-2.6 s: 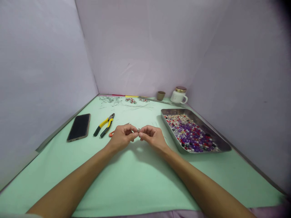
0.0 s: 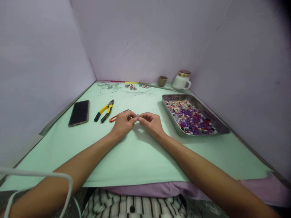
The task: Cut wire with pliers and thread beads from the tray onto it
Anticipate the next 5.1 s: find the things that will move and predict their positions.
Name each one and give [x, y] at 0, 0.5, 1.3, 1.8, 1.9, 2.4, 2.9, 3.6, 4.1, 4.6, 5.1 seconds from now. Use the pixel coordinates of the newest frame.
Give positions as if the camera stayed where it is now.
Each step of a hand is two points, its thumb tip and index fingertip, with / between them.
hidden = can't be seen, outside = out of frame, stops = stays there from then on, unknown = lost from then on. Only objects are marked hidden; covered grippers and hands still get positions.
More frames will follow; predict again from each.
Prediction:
small beaded wire ring: [138, 116] [138, 115] [138, 115] [137, 114] [137, 117] [138, 122] [138, 123] [138, 118] [138, 121] [139, 121] [137, 118]
right hand: [139, 118]/[139, 119] [139, 118]/[140, 119] [139, 118]/[139, 118] [141, 116]/[139, 112] [139, 118]/[138, 115] [140, 124]/[137, 122] [141, 124]/[137, 123] [139, 120]/[137, 118] [140, 123]/[137, 119] [141, 123]/[140, 124] [141, 120]/[138, 116]

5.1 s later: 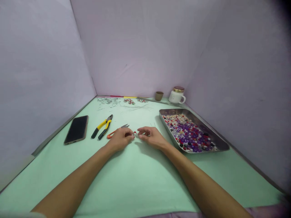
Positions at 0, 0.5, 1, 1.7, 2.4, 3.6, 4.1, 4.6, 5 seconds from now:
left hand: [134, 137]/[133, 139] [137, 134]/[134, 137] [135, 133]/[134, 136] [133, 140]/[136, 141] [133, 135]/[135, 129] [135, 133]/[136, 131] [135, 133]/[136, 131] [134, 131]/[134, 126] [135, 133]/[136, 131]
right hand: [139, 136]/[137, 132] [136, 135]/[136, 135] [137, 134]/[137, 135] [138, 140]/[136, 140] [138, 132]/[139, 134] stops

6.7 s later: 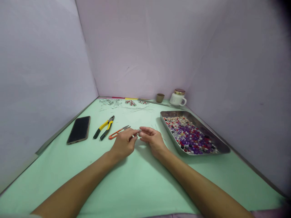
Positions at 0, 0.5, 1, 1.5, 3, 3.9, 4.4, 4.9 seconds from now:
small beaded wire ring: [139, 132] [142, 129] [141, 128] [143, 127] [147, 124] stops
orange thread snips: [120, 131] [120, 131] [121, 131] [121, 129] [138, 129] stops
left hand: [136, 137]/[142, 133] [112, 125]/[111, 122] [117, 136]/[121, 130] [116, 140]/[120, 133] [138, 134]/[137, 139] [139, 134]/[137, 141] [138, 134]/[138, 139] [138, 133]/[135, 140]
right hand: [140, 134]/[141, 128] [143, 130]/[145, 125] [144, 129]/[144, 125] [146, 127]/[147, 124] [148, 127]/[150, 124] stops

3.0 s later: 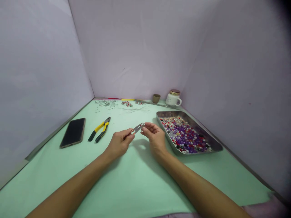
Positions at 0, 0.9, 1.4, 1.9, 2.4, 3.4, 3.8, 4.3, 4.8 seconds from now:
small beaded wire ring: [143, 125] [141, 126] [141, 127] [141, 127] [140, 127] [132, 140] [132, 140] [132, 140] [131, 135]
orange thread snips: [133, 131] [133, 132] [133, 132] [133, 131] [121, 131] [118, 133] stops
left hand: [134, 135]/[133, 141] [134, 135]/[132, 142] [134, 135]/[134, 140] [133, 135]/[131, 142] [122, 133]/[121, 135] [130, 141]/[131, 143] [128, 142]/[130, 144] [128, 143]/[130, 145] [131, 136]/[129, 139]
right hand: [143, 128]/[146, 125] [143, 128]/[146, 126] [143, 129]/[145, 126] [142, 129]/[145, 126] [143, 128]/[145, 125] [135, 143]/[131, 139] [134, 143]/[129, 139] [135, 144]/[129, 138] [138, 134]/[136, 130]

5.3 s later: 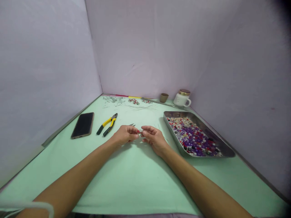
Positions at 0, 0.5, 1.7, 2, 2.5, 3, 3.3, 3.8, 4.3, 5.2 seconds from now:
small beaded wire ring: [140, 133] [140, 134] [138, 137] [140, 135] [134, 128] [137, 136] [147, 127] [143, 129] [140, 131] [140, 133]
left hand: [140, 136]/[139, 135] [139, 135]/[139, 135] [136, 139]/[139, 139] [141, 133]/[141, 132] [135, 126]/[136, 129] [139, 128]/[140, 134] [131, 121]/[131, 122] [140, 133]/[142, 128] [139, 135]/[140, 134] [141, 134]/[139, 134]
right hand: [143, 132]/[142, 128] [141, 134]/[140, 131] [139, 141]/[140, 140] [139, 138]/[141, 137] [138, 144]/[140, 147] [133, 157]/[131, 155] [133, 156]/[131, 138] [134, 156]/[131, 154] [133, 158]/[130, 158] [129, 155]/[129, 139]

